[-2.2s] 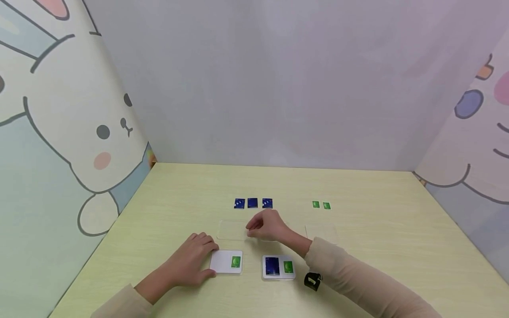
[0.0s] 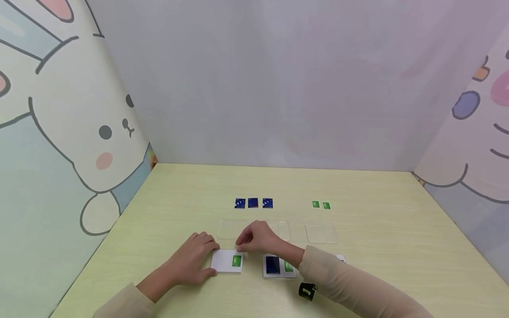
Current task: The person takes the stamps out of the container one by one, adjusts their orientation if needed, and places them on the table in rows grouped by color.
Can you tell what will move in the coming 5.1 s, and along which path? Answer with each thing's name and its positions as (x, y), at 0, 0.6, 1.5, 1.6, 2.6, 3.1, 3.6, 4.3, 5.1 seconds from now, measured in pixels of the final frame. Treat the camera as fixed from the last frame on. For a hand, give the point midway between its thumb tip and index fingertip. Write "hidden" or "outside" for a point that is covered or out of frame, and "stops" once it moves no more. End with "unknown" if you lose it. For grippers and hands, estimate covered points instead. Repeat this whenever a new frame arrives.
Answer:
small green stamp: (237, 261) (237, 261) (236, 260) (236, 261) (237, 256) (237, 254) (236, 254) (236, 249) (244, 242)
right hand: (235, 252) (235, 254) (231, 262) (231, 262) (231, 260) (232, 260) (232, 259) (233, 251) (241, 241)

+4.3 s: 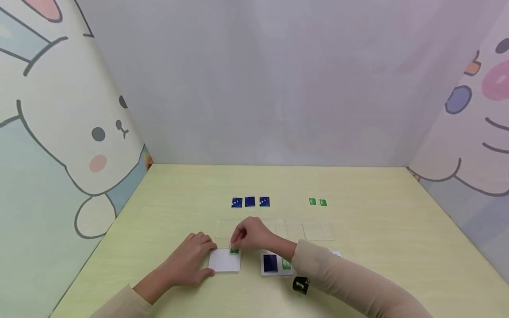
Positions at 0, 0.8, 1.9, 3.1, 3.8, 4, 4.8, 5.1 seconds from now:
small green stamp: (234, 248) (242, 241) (250, 238) (259, 232) (266, 230) (267, 230) (272, 228) (274, 227)
right hand: (231, 251) (239, 241) (247, 236) (257, 231) (265, 229) (266, 228) (270, 226) (271, 225)

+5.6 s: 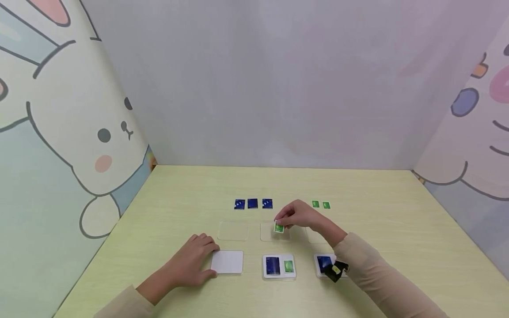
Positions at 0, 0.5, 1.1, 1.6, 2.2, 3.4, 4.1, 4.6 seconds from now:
small green stamp: (279, 228) (282, 226) (286, 223) (289, 220) (292, 217) (298, 211) (300, 210) (302, 208)
right hand: (277, 225) (280, 223) (284, 221) (287, 218) (290, 214) (296, 210) (298, 208) (300, 206)

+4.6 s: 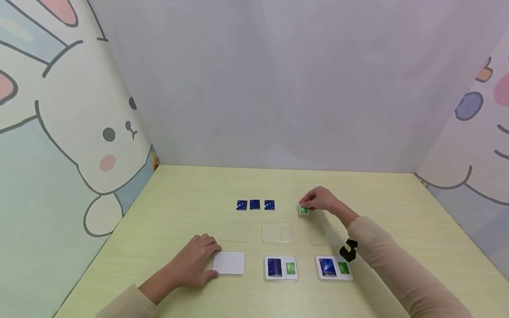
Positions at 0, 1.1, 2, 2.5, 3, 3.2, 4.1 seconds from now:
right hand: (302, 207) (306, 205) (306, 204) (307, 203) (311, 205) (315, 208) (315, 224)

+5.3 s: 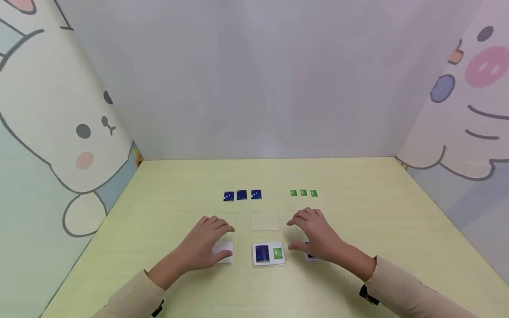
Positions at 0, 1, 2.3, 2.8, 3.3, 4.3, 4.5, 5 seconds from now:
left hand: (232, 246) (241, 245) (254, 250) (262, 254) (263, 257) stops
right hand: (289, 240) (286, 250) (278, 258) stops

